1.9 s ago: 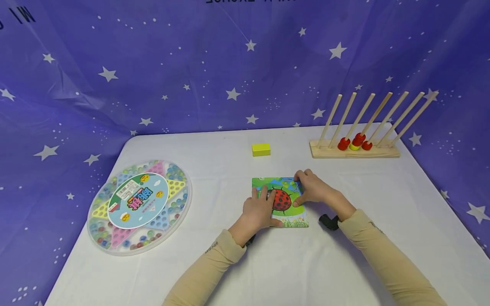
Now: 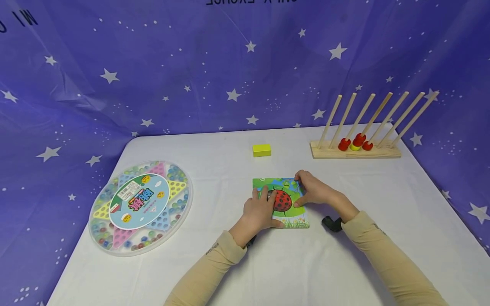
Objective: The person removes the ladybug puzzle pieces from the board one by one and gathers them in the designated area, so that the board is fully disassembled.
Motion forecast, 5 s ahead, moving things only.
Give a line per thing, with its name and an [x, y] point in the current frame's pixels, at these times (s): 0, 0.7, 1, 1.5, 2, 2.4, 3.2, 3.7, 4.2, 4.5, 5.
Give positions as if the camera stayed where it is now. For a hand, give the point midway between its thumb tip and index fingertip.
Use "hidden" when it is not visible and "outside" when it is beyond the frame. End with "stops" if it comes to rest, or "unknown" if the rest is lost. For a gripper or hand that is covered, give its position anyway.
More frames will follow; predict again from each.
blue-green corner puzzle piece: [292, 185] [293, 185] [292, 187] [292, 186] [312, 182] [351, 179] [364, 182] stops
right hand: [293, 194] [295, 190] [293, 189] [293, 188] [314, 183] [352, 180] [307, 183] [284, 191] [285, 191] [284, 189] [279, 188]

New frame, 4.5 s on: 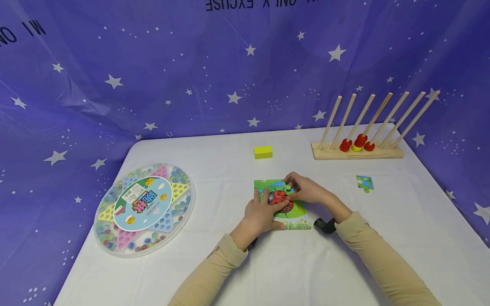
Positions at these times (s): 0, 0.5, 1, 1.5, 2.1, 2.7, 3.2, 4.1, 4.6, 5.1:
blue-green edge puzzle piece with red patch: [279, 186] [278, 186] [308, 177] [340, 180] stops
green corner puzzle piece: [263, 186] [263, 186] [263, 186] [263, 186] [263, 186] [263, 186] [263, 187] [266, 188] [310, 176] [317, 178]
right hand: [285, 190] [280, 189] [311, 178] [344, 178] [282, 186] [268, 192] [271, 191] [269, 189] [311, 177] [313, 181]

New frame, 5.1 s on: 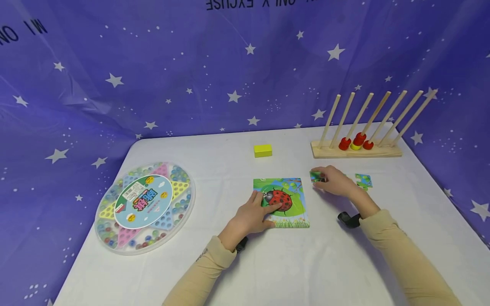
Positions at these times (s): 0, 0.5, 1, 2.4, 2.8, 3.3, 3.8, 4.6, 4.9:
red and green edge puzzle piece: [294, 201] [294, 201] [294, 201] [362, 196] [369, 198] stops
red black-spotted puzzle piece: [279, 200] [279, 200] [279, 200] [279, 200] [279, 200] [279, 200] [279, 199] [281, 199] [290, 198]
right hand: [312, 179] [298, 203] [298, 203] [364, 198] [371, 198] [307, 192] [280, 200] [278, 199] [288, 197]

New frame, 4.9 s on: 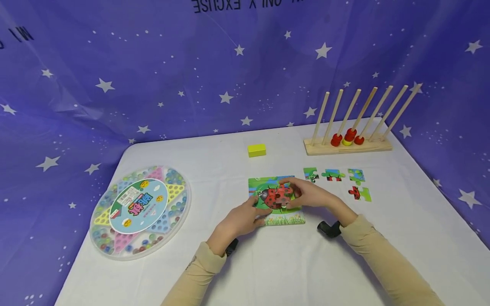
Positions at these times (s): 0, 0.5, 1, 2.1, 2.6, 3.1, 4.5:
red black-spotted puzzle piece: [284, 196] [335, 190] stops
right hand: [283, 195] [334, 191] [317, 186] [265, 203] [263, 200] [261, 201] [292, 207]

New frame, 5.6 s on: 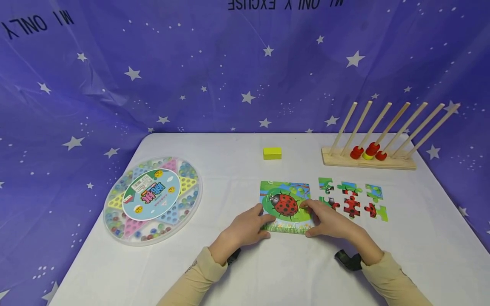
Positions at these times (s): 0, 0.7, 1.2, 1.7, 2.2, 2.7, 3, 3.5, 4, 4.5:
green and white corner puzzle piece: [303, 224] [303, 222] [346, 220] [383, 232] [382, 232] [381, 232] [381, 232] [381, 232] [381, 232] hidden
green and white edge puzzle piece: [287, 224] [287, 224] [287, 224] [287, 224] [287, 224] [287, 224] [287, 225] [285, 222] [297, 220] [353, 230]
right hand: [302, 223] [304, 220] [348, 220] [386, 234] [340, 219] [289, 224] [289, 223] [288, 222] [303, 222] [356, 232]

